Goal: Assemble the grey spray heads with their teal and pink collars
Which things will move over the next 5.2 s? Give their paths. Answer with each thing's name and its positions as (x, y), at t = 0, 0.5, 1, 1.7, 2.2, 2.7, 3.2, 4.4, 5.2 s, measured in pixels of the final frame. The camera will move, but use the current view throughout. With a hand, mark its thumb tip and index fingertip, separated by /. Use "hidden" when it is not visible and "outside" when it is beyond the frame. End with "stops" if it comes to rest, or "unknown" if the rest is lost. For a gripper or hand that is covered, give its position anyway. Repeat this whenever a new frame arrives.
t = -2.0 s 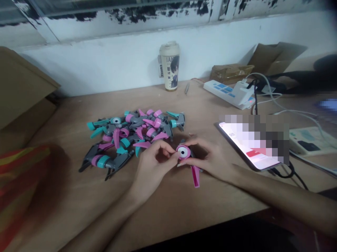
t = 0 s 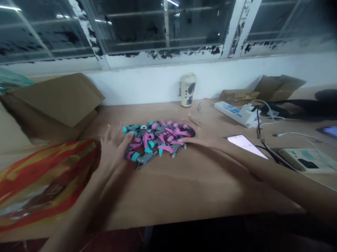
pile of teal and pink spray heads: (158, 139) (163, 136) (179, 127) (182, 126) (181, 125) (188, 122) (190, 122) (193, 118) (193, 117)
grey spray head with teal collar: (130, 130) (140, 124) (156, 117) (157, 116) (157, 114) (169, 110) stops
grey spray head with teal collar: (143, 160) (151, 159) (164, 155) (171, 139) (180, 127) (180, 127) (180, 127) (187, 132) (182, 134)
left hand: (133, 135)/(132, 128) (153, 128)/(148, 122) (169, 118)/(163, 115) (176, 146)/(169, 128) (165, 114)/(155, 110) (178, 111)/(169, 107) (168, 114)/(162, 111) (186, 127)/(182, 119) (177, 113)/(173, 110)

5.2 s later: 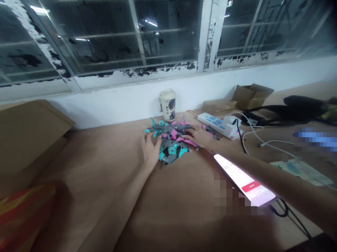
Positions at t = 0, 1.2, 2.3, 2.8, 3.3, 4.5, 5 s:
pile of teal and pink spray heads: (178, 137) (180, 138) (181, 138) (180, 138) (178, 138) (185, 140) (185, 140)
grey spray head with teal collar: (151, 130) (150, 132) (152, 134) (152, 133) (152, 134) (141, 146) (174, 203)
left hand: (159, 136)/(155, 132) (167, 130)/(166, 133) (173, 153)/(163, 140) (158, 134)/(151, 129) (158, 135)/(153, 131) (144, 139)/(141, 135) (166, 183)/(172, 184)
right hand: (183, 138)/(183, 132) (177, 135)/(177, 133) (188, 138)/(194, 127) unknown

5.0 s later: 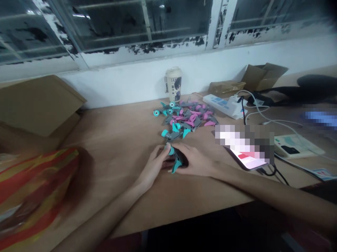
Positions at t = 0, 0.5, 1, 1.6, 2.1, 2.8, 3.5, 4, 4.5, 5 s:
grey spray head with teal collar: (175, 157) (178, 156) (179, 160) (179, 159) (177, 155) (179, 149) (179, 152) (178, 153) (179, 154) (179, 155)
left hand: (169, 145)/(174, 149) (173, 158)/(176, 156) (174, 164)/(175, 162) (170, 164)/(175, 157) (167, 157)/(170, 157) (161, 146)/(163, 152) (169, 153)/(169, 158) (169, 156)/(166, 158) (169, 158)/(172, 155) (169, 160)/(172, 158)
right hand: (173, 167)/(167, 145) (176, 164)/(170, 152) (177, 166)/(169, 156) (179, 162)/(172, 156) (178, 162)/(172, 150) (177, 156)/(175, 146) (176, 160)/(172, 149) (176, 159)/(170, 149) (177, 160)/(170, 150) (177, 162)/(170, 153)

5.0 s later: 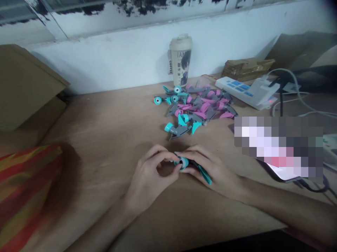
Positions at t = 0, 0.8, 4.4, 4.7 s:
grey spray head with teal collar: (191, 165) (190, 168) (112, 122) (112, 122)
grey spray head with teal collar: (177, 130) (177, 130) (178, 133) (183, 142)
left hand: (175, 166)/(179, 163) (177, 166)/(176, 174) (160, 137)/(167, 122) (173, 144)/(179, 134)

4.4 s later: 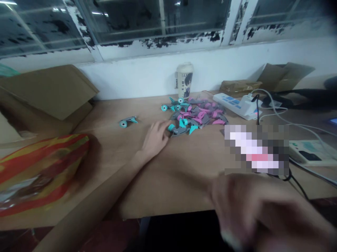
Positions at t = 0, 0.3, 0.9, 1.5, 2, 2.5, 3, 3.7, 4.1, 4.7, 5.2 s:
grey spray head with teal collar: (177, 130) (180, 134) (186, 141) (192, 148) (190, 147) (189, 143) (187, 143) (190, 146) (193, 141) (191, 145) (191, 145)
left hand: (163, 134)/(170, 123) (174, 140)/(179, 132) (176, 139)/(180, 143) (187, 153)/(185, 147) (184, 149)/(184, 146) (181, 144)/(179, 140) (175, 144)/(177, 147) (178, 148)/(179, 151) (172, 135)/(172, 141) (182, 144)/(176, 151) (182, 147)/(180, 146)

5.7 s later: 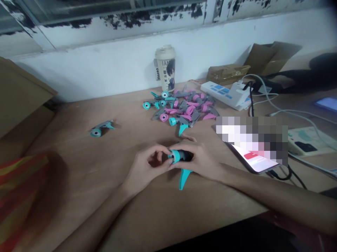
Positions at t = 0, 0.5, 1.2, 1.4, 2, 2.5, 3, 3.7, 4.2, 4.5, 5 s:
grey spray head with teal collar: (182, 157) (181, 158) (181, 155) (183, 153) (181, 159) (182, 158) (186, 149) (178, 155) (136, 137) (118, 129) (123, 130)
left hand: (172, 162)/(170, 156) (169, 161)/(168, 158) (171, 155)/(171, 166) (171, 157)/(174, 156) (168, 162)/(169, 162) (172, 161)/(171, 162) (170, 157)/(167, 150) (168, 150)/(165, 148) unknown
right hand: (171, 168)/(169, 155) (170, 165)/(168, 155) (169, 163)/(167, 149) (171, 161)/(168, 148) (169, 168)/(169, 158) (173, 162)/(169, 155) (176, 156)/(171, 144) (172, 164)/(165, 141) (176, 148)/(175, 139) (186, 135)/(185, 131) (180, 141)/(182, 130)

